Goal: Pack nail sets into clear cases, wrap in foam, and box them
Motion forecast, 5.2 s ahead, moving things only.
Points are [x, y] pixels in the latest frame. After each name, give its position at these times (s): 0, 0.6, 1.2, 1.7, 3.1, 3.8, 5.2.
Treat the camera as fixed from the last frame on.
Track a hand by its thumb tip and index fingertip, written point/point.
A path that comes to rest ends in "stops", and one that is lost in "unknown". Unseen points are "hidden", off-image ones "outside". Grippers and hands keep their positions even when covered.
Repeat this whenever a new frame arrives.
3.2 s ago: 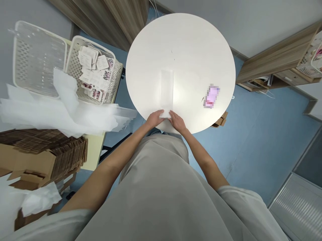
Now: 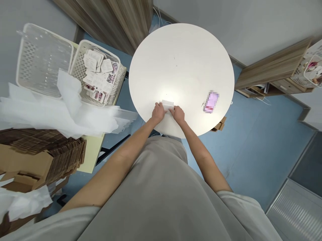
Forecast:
white foam-wrapped nail case: [168, 107] [166, 107] [165, 109] [146, 99] stops
small brown cardboard mailer box: [23, 169] [23, 169] [23, 169] [23, 169] [23, 169] [9, 165] outside
left hand: [166, 111]/[163, 106] [166, 111]/[158, 105] [161, 109]/[160, 107] [143, 99]/[141, 98] [58, 168]/[57, 159] [47, 166]/[55, 161] outside
right hand: [169, 109]/[172, 110] [172, 110]/[172, 108] [165, 113]/[168, 114] [148, 103]/[151, 104] [104, 132]/[111, 129] [47, 175]/[51, 167] outside/[11, 185]

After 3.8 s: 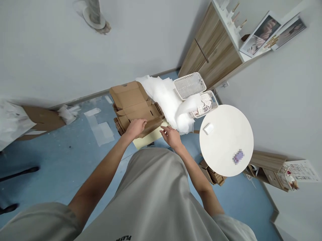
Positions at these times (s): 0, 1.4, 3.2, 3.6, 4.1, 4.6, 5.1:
small brown cardboard mailer box: [132, 107] [201, 112] [217, 143] stops
left hand: [147, 124]/[149, 124] [191, 128]/[200, 129] [203, 146]/[207, 145] [205, 142]/[211, 133] [209, 142]/[209, 140] stops
right hand: [161, 130]/[159, 127] [223, 127]/[216, 131] [217, 144]/[226, 142] [209, 153]/[221, 145] stops

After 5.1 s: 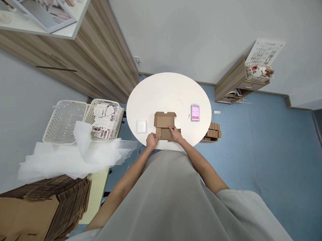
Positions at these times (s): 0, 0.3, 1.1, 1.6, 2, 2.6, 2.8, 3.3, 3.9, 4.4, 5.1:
white foam-wrapped nail case: [141, 127] [141, 127] [141, 127] [141, 127] [141, 127] [141, 127] [140, 126] [142, 126] [153, 134] [167, 135] [167, 133]
left hand: [157, 136]/[156, 135] [157, 136]/[156, 136] [156, 136]/[157, 135] [157, 137]/[158, 135] [157, 137]/[158, 136] [157, 134]/[155, 136] [144, 130]/[137, 130] [144, 129]/[137, 128] [152, 136]/[148, 132] [163, 136]/[161, 130] [162, 135]/[162, 132]
right hand: [168, 142]/[169, 125] [167, 140]/[169, 125] [182, 135]/[182, 135] [174, 135]/[175, 137] [175, 132]/[176, 135] [175, 134]/[177, 136] [177, 134]/[178, 139] [183, 138]/[182, 143] [163, 134]/[165, 127] [170, 135]/[173, 137] [171, 135]/[172, 136]

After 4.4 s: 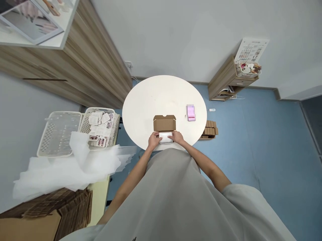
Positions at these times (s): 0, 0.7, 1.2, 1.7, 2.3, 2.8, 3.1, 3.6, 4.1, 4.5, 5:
left hand: [161, 138]/[159, 132] [160, 137]/[161, 134] [160, 125]/[154, 119] [159, 124]/[157, 117] [163, 141]/[161, 131] [162, 140]/[162, 137] stops
right hand: [169, 136]/[172, 138] [170, 136]/[171, 138] [174, 125]/[178, 122] [174, 121]/[174, 117] [178, 138]/[176, 135] [176, 139]/[175, 139] [176, 138]/[175, 137] [176, 137]/[174, 135] [175, 139]/[173, 138] [174, 140]/[173, 140] [175, 138]/[173, 135]

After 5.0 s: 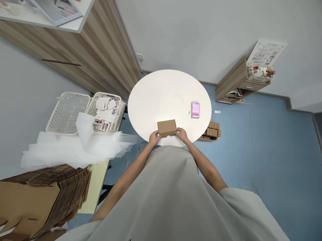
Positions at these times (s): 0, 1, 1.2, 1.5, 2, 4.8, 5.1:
small brown cardboard mailer box: [167, 128] [168, 130] [169, 130] [168, 129] [174, 141] [200, 129] [202, 129]
left hand: [162, 135]/[161, 130] [162, 132]/[160, 130] [162, 131]/[160, 129] [161, 131]/[159, 128] [168, 145]/[165, 142] [201, 132]/[199, 129] [204, 133]/[201, 130]
right hand: [176, 132]/[174, 130] [177, 129]/[176, 127] [178, 128]/[176, 126] [177, 127]/[176, 126] [183, 140]/[182, 140] [201, 132]/[200, 131] [204, 134]/[203, 132]

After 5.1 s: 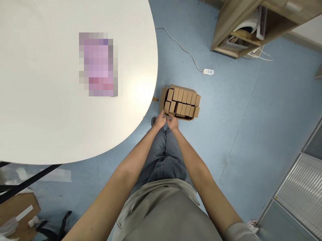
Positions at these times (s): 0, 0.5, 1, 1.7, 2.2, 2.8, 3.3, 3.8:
left hand: [166, 117]/[165, 110] [174, 146]/[175, 138] [172, 167]/[171, 148] outside unknown
right hand: [167, 118]/[167, 114] [175, 146]/[172, 142] [179, 165]/[177, 158] outside unknown

